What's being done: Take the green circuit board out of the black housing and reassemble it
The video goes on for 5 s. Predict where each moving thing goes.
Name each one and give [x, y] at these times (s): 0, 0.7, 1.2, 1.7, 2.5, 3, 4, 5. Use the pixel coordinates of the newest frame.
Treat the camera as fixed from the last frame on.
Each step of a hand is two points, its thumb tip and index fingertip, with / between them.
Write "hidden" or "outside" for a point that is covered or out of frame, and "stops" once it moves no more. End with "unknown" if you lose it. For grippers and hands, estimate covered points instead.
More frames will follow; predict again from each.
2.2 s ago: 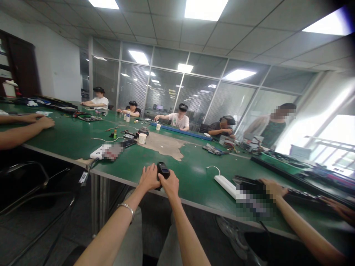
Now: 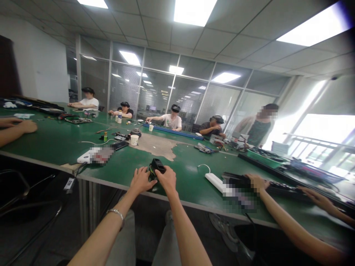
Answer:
black plastic housing: [158, 166] [155, 165] [155, 169] [162, 161] [166, 169] [158, 165] [158, 166] [166, 163]
right hand: [158, 170]/[162, 168] [156, 168]/[160, 168] [154, 175]/[162, 171] [163, 166]/[165, 165] [168, 171]/[172, 168] [160, 167]/[164, 165] [159, 168]/[163, 166] [167, 166]/[171, 165]

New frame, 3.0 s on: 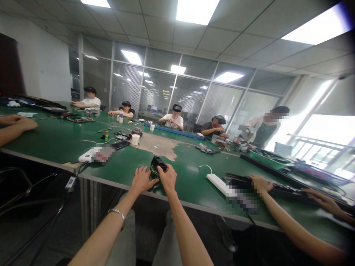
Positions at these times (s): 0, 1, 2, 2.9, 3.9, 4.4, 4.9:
black plastic housing: [159, 165] [159, 165] [167, 163] [157, 169] [169, 166] [168, 170] [159, 165]
right hand: [161, 167]/[165, 165] [160, 168]/[163, 166] [168, 166]/[172, 165] [156, 173]/[161, 169] [169, 170]/[174, 167] [168, 172]/[173, 168] [160, 167]/[164, 165]

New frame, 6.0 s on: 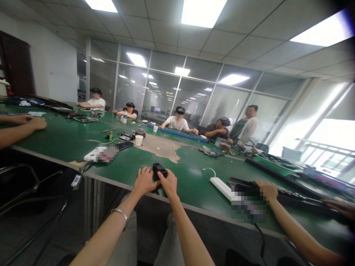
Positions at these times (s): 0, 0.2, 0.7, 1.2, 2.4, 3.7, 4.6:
black plastic housing: [160, 171] [163, 165] [172, 173] [172, 167] [160, 171] [171, 167] [160, 172]
right hand: [161, 172]/[164, 170] [166, 167]/[169, 165] [172, 175]/[179, 173] [173, 170]/[177, 168] [160, 174]/[165, 169] [173, 171]/[177, 169] [160, 176]/[164, 170]

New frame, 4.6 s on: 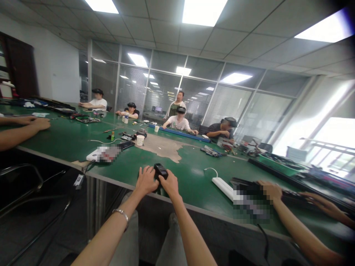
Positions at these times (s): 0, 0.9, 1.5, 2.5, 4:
black plastic housing: [161, 171] [172, 168] [173, 174] [161, 169] [173, 172]
right hand: [161, 176]/[165, 170] [174, 171]/[178, 168] [173, 177]/[179, 173] [162, 171]/[167, 166] [173, 176]/[181, 171]

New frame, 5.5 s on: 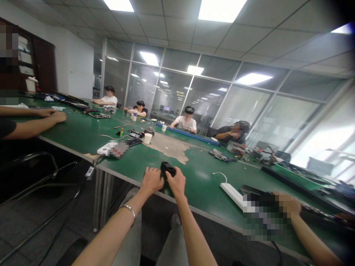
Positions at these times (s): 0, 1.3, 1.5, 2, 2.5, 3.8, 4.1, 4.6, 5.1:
black plastic housing: [168, 170] [180, 174] [179, 173] [173, 166] [167, 172] [180, 166] [180, 172] [180, 171] [183, 171]
left hand: [163, 177]/[162, 174] [162, 178]/[162, 174] [162, 178]/[161, 176] [162, 178]/[161, 176] [161, 176]/[161, 173] [161, 171]/[161, 165] stops
right hand: [168, 172]/[174, 167] [178, 177]/[188, 173] [178, 177]/[185, 173] [174, 170]/[179, 167] [167, 175]/[171, 169] [182, 170]/[187, 167] [180, 176]/[188, 170] [181, 176]/[187, 171] [184, 173]/[190, 171]

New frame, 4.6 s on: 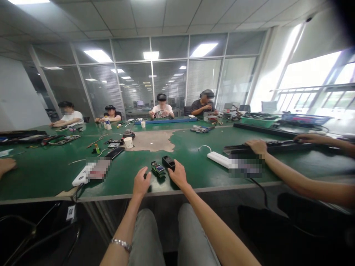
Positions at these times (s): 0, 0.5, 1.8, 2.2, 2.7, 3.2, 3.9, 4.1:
black plastic housing: [169, 163] [171, 163] [168, 160] [161, 162] [158, 165] [156, 170] [156, 168] [159, 161]
right hand: [171, 169]/[175, 160] [172, 165]/[176, 159] [169, 164]/[173, 158] [162, 165]/[166, 157] [159, 169]/[161, 160] [158, 174]/[159, 164] [156, 173]/[160, 163] [160, 166]/[164, 158]

